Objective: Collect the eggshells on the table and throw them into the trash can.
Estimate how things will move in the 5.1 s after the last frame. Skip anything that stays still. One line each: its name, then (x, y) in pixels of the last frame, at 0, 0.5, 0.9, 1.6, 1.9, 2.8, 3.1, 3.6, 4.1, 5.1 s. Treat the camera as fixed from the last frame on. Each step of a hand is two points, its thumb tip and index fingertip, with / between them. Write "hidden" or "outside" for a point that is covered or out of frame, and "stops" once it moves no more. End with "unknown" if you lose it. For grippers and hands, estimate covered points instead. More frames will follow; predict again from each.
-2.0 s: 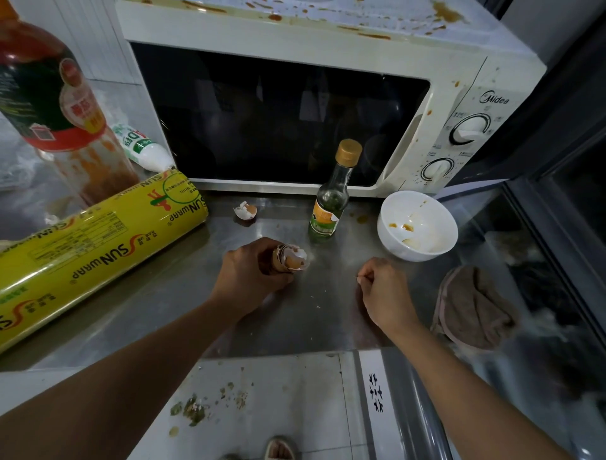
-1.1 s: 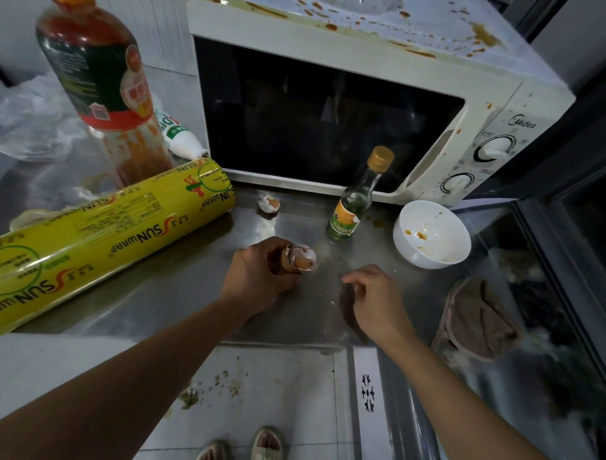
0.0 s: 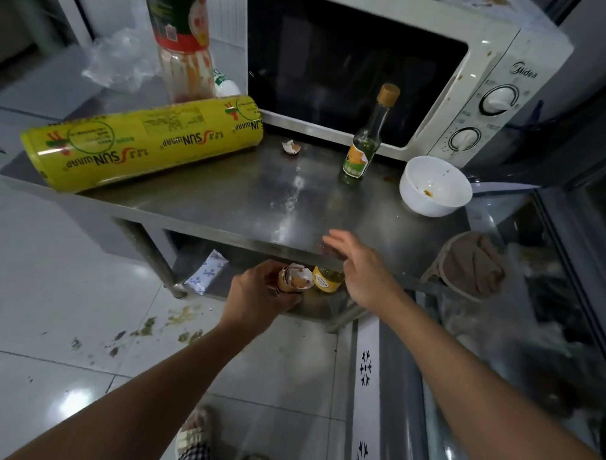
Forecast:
stack of brown eggshells: (295, 278) (307, 274) (306, 275) (282, 195) (257, 161) (256, 160) (257, 156) (276, 158) (349, 184) outside
single eggshell piece: (291, 147) (291, 147) (291, 147) (291, 147) (291, 147) (292, 138) (273, 135) (288, 144) (368, 173) hidden
left hand: (302, 301)/(296, 270) (314, 290)/(307, 270) (315, 293)/(304, 269) (288, 214)/(278, 189) (262, 175)/(255, 156) (256, 175)/(253, 153) (261, 173)/(259, 150) (281, 175)/(281, 155) (352, 216)/(355, 181) outside
right hand: (348, 261)/(328, 228) (339, 278)/(319, 241) (333, 273)/(323, 257) (312, 171)/(316, 167) (293, 154)/(310, 138) (282, 142)/(290, 129) (265, 143)/(265, 127) (286, 156)/(282, 133) (365, 188)/(363, 154) outside

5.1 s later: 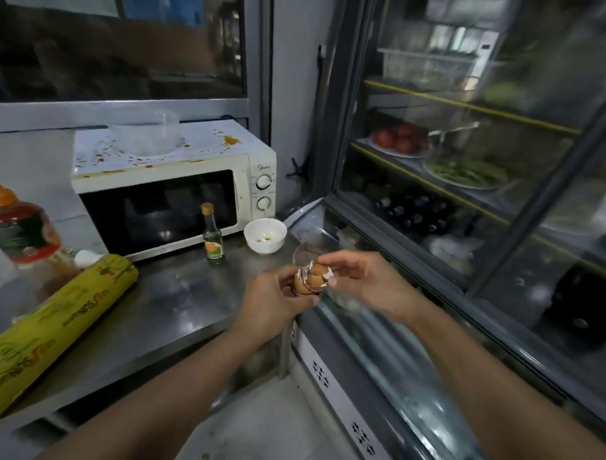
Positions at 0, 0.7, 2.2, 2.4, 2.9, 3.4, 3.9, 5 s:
stack of brown eggshells: (311, 280) outside hidden hidden hidden hidden hidden hidden
left hand: (318, 302)/(316, 276) outside unknown
right hand: (326, 282)/(316, 261) outside unknown

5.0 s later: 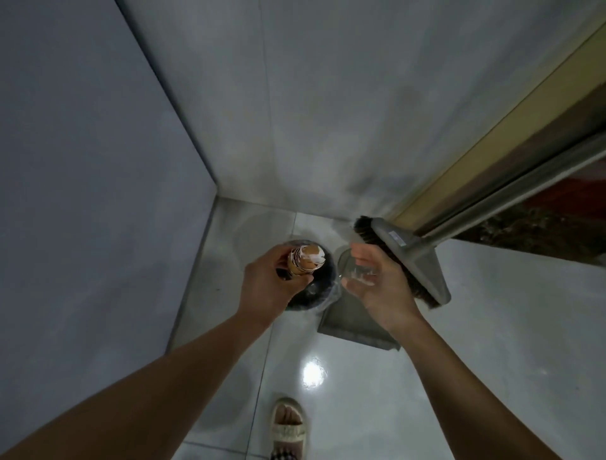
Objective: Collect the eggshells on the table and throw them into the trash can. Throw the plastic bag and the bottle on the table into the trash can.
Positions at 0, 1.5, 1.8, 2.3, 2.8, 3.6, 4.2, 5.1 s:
stack of brown eggshells: (306, 259) (298, 290) (298, 290) (298, 290) (298, 290) hidden hidden hidden
left hand: (311, 282)/(304, 251) (275, 306)/(265, 278) (247, 324)/(238, 286) unknown
right hand: (338, 278)/(346, 246) (305, 304)/(315, 270) (279, 335)/(299, 284) unknown

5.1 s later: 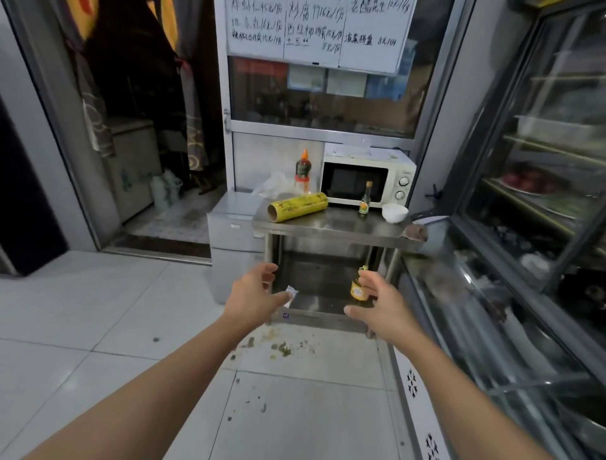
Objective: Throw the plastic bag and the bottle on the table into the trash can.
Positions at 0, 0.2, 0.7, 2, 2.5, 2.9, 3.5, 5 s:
yellowish strip of plastic: hidden hidden hidden (281, 209) (281, 209) (281, 209) (277, 208) (277, 183)
left hand: (290, 291)/(276, 265) (280, 248)/(269, 228) (262, 205)/(256, 193) (230, 174)/(231, 169) (246, 179)/(248, 174) (256, 184)/(260, 179) (254, 181)/(259, 177) (276, 180)/(282, 174)
right hand: (342, 308)/(357, 270) (322, 262)/(338, 234) (293, 216)/(307, 198) (259, 184)/(272, 179) (269, 194)/(280, 187) (269, 206)/(285, 193) (276, 202)/(277, 205) (274, 184)/(285, 180)

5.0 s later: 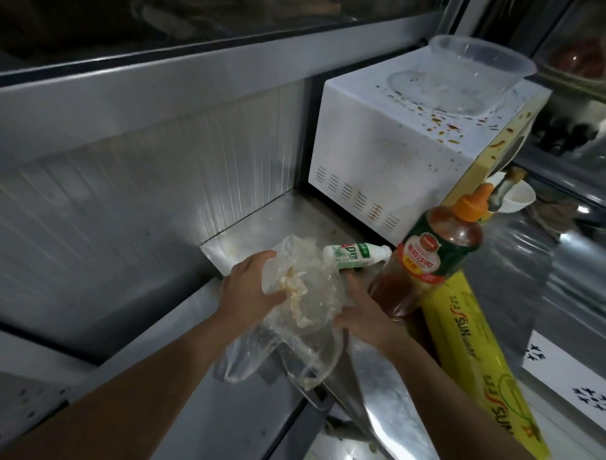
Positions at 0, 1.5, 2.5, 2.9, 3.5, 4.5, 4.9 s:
clear crumpled plastic bag: (298, 304) (287, 295) (249, 279) (228, 288) (288, 425) hidden hidden
small white bottle with green label: (355, 255) (355, 255) (321, 259) (311, 267) outside hidden hidden
yellowish strip of plastic: (294, 292) (296, 295) (251, 273) (226, 281) (287, 424) hidden hidden
left hand: (290, 289)/(275, 249) (290, 305)/(289, 282) (239, 278)/(241, 263) (206, 290)/(212, 286) (257, 450)/(261, 436) unknown
right hand: (328, 321)/(325, 273) (329, 287)/(317, 276) (317, 273)/(319, 243) (307, 285)/(313, 243) outside/(501, 444) unknown

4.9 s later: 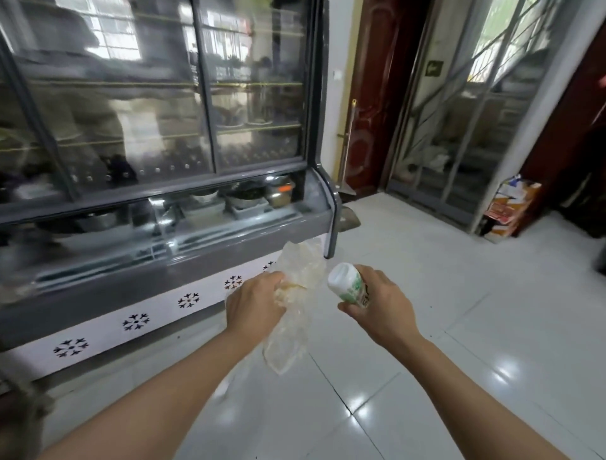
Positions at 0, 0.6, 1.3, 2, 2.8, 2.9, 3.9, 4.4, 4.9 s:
clear crumpled plastic bag: (291, 299) (358, 219) (395, 175) (383, 147) (370, 136) (366, 135) (337, 158) (332, 185) (329, 209)
small white bottle with green label: (349, 285) (396, 210) (418, 169) (401, 144) (381, 131) (376, 131) (340, 149) (335, 173) (334, 194)
yellowish strip of plastic: (289, 292) (357, 211) (395, 172) (382, 145) (368, 134) (364, 134) (334, 157) (330, 185) (327, 208)
left hand: (279, 300)/(284, 286) (350, 216)/(354, 210) (389, 177)/(391, 173) (379, 148)/(379, 146) (365, 137)/(367, 134) (361, 137)/(363, 135) (332, 156)/(332, 157) (330, 184)/(327, 185) (327, 207)/(325, 209)
right hand: (338, 302)/(351, 266) (387, 218)/(398, 199) (413, 174)/(419, 163) (397, 148)/(401, 140) (380, 134)/(381, 128) (375, 134)/(375, 128) (341, 153)/(338, 150) (336, 176)/(333, 174) (334, 197)/(332, 195)

